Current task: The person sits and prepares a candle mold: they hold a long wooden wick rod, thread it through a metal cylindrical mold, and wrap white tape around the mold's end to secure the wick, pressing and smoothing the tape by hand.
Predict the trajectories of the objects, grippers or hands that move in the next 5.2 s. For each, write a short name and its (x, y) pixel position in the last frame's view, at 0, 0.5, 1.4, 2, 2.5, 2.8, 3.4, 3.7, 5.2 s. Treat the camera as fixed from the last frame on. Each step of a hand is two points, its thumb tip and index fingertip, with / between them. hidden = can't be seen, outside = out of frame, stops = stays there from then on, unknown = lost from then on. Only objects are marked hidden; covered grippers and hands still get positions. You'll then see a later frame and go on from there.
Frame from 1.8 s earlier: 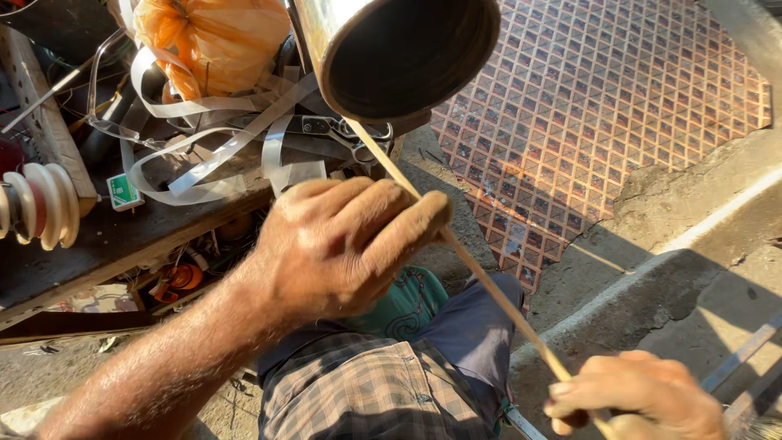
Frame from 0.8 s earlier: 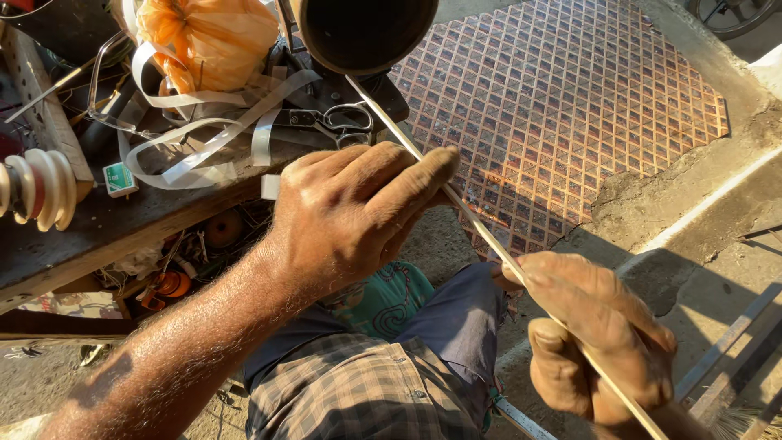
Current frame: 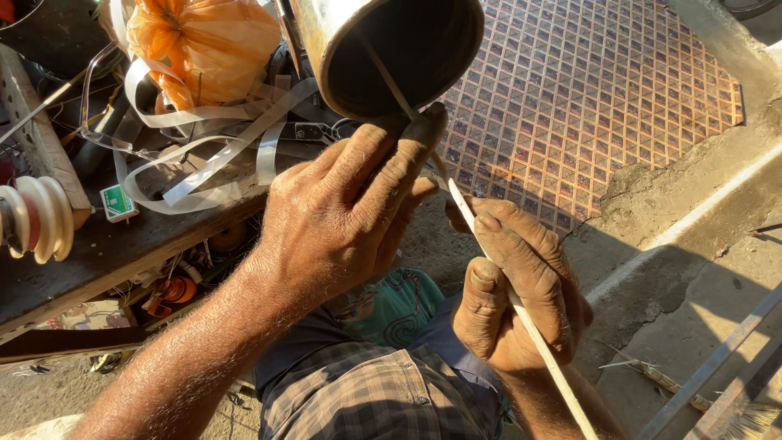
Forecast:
long thin wooden stick: (474, 226) (457, 231) (457, 218) (431, 258) (406, 282) (399, 283) (410, 284) (432, 296) (505, 350)
short white tape strip: hidden hidden hidden hidden (301, 194) (311, 210) (333, 217) (350, 174) (289, 160)
left hand: (426, 189)/(415, 138) (415, 174)/(417, 124) (409, 156)/(414, 107) (371, 140)/(382, 107) (285, 107)/(212, 18) (274, 117)/(234, 45) (298, 132)/(248, 69) (326, 145)/(270, 107) (245, 152)/(229, 108)
right hand: (478, 255)/(493, 221) (459, 260)/(472, 222) (457, 244)/(478, 209) (398, 239)/(422, 207) (374, 239)/(395, 221) (364, 230)/(387, 214) (375, 225)/(386, 211) (383, 223)/(393, 205) (514, 358)/(513, 338)

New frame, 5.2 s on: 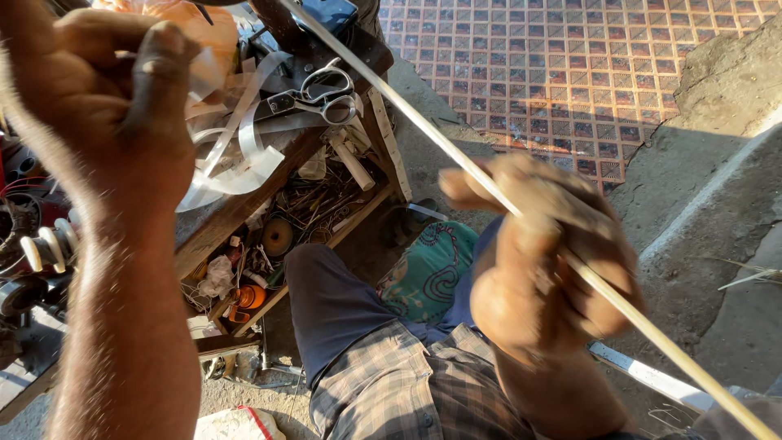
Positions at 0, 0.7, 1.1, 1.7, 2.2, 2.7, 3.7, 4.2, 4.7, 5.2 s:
long thin wooden stick: (513, 210) (468, 115) (463, 106) (421, 88) (426, 92) (421, 103) (414, 93) (411, 97) (404, 89) hidden
short white tape strip: (205, 76) (127, 6) outside outside outside outside stops
left hand: (153, 79)/(80, 6) outside outside outside outside outside stops
right hand: (528, 216)/(521, 190) (575, 213)/(575, 154) (554, 185)/(576, 112) (476, 160)/(500, 80) (477, 162)/(487, 90) (473, 165)/(470, 99) (458, 144)/(460, 91) (457, 160)/(460, 104) (447, 142)/(456, 90) unknown

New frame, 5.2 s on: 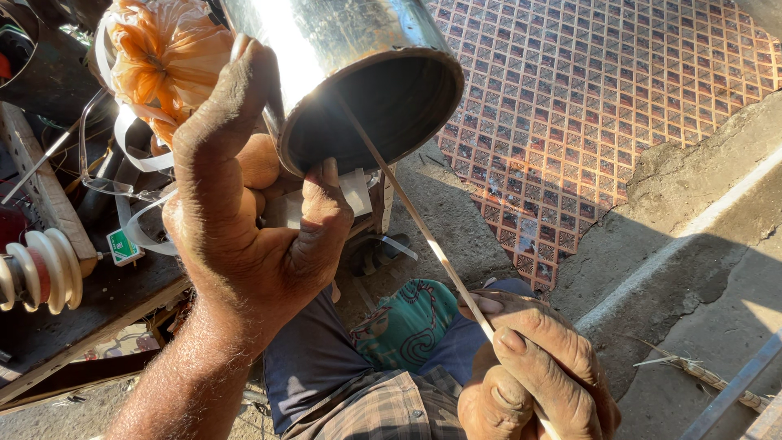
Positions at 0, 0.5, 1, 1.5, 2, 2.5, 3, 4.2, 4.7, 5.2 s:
long thin wooden stick: hidden hidden hidden (458, 276) (461, 272) (463, 270) (469, 289) (480, 270) (502, 269) (501, 256)
short white tape strip: (354, 193) (356, 193) (357, 192) (358, 191) (359, 189) (360, 190) (360, 191) (400, 175) stops
left hand: (312, 168)/(237, 83) (321, 166)/(235, 87) (321, 161)/(236, 86) (320, 164)/(235, 89) (330, 164)/(248, 89) (331, 164)/(249, 87) (326, 164)/(239, 91) (372, 160)/(289, 84) (367, 159)/(283, 90) (362, 158)/(288, 96)

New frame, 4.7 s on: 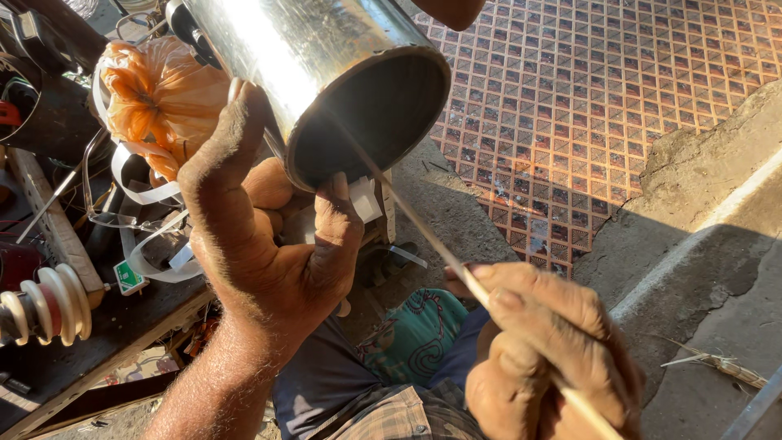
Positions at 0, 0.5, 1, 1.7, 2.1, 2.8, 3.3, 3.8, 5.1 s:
long thin wooden stick: (479, 291) (480, 276) (480, 271) (460, 298) (434, 270) (455, 293) (468, 299) (456, 284) (447, 299)
short white tape strip: (364, 200) (365, 200) (363, 199) (359, 202) (359, 202) (348, 206) stops
left hand: (336, 185)/(239, 128) (331, 185)/(244, 133) (330, 196)/(235, 137) (325, 198)/(214, 116) (322, 201)/(212, 121) (310, 209)/(189, 150) (311, 210)/(187, 138) (308, 210)/(192, 143) (310, 204)/(189, 155)
right hand: (510, 317)/(512, 280) (519, 319)/(517, 282) (521, 315)/(525, 285) (501, 326)/(510, 293) (460, 312)/(475, 275) (484, 330)/(492, 295) (497, 338)/(511, 311) (499, 324)/(501, 317) (474, 343)/(487, 313)

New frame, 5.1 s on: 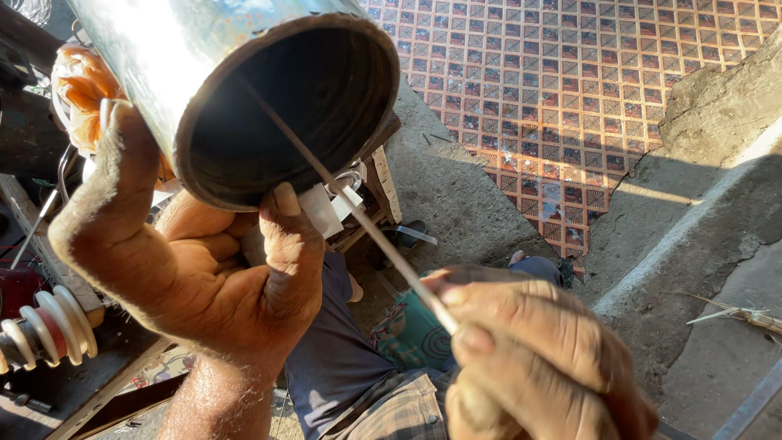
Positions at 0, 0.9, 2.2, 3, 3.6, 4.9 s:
long thin wooden stick: (440, 312) (444, 322) (417, 298) (511, 328) (480, 307) (639, 286)
short white tape strip: (320, 211) (322, 211) (316, 214) (351, 258) (380, 303) (363, 325)
left hand: (279, 216)/(124, 184) (287, 211)/(126, 164) (274, 208)/(116, 170) (299, 233)/(165, 188) (353, 263)/(352, 240) (351, 276)/(333, 212)
right hand: (473, 359)/(484, 326) (478, 342)/(486, 310) (414, 330)/(424, 281) (574, 424)/(578, 386) (508, 354)/(532, 328) (705, 288)/(659, 285)

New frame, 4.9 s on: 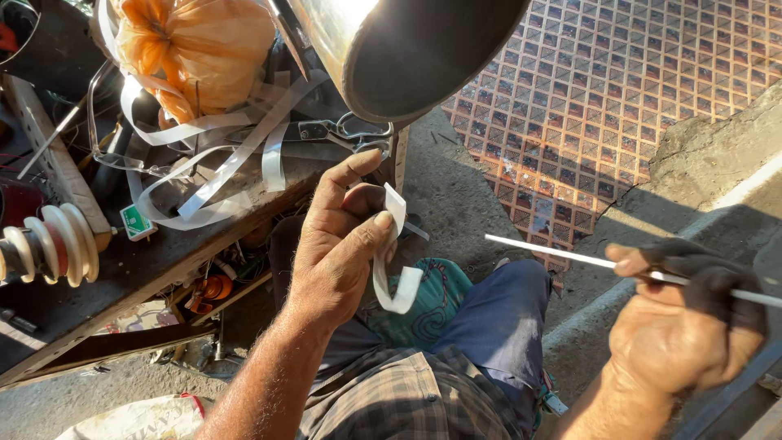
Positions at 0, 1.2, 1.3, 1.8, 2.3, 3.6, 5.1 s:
long thin wooden stick: (641, 271) (651, 160) (652, 177) (682, 156) (400, 135) (540, 285) (467, 244)
short white tape strip: (389, 271) (473, 319) (478, 327) (483, 312) (432, 241) (466, 224) (465, 272)
left hand: (386, 224)/(376, 162) (435, 296)/(442, 272) (439, 295)/(444, 272) (447, 277)/(448, 265) (358, 222)/(349, 210) (428, 280)/(423, 267) (451, 254)/(469, 213)
right hand: (701, 276)/(659, 271) (453, 299)/(464, 294) (453, 300)/(466, 298) (488, 295)/(466, 260) (547, 256)/(543, 238) (450, 284)/(448, 265) (470, 256)/(475, 246)

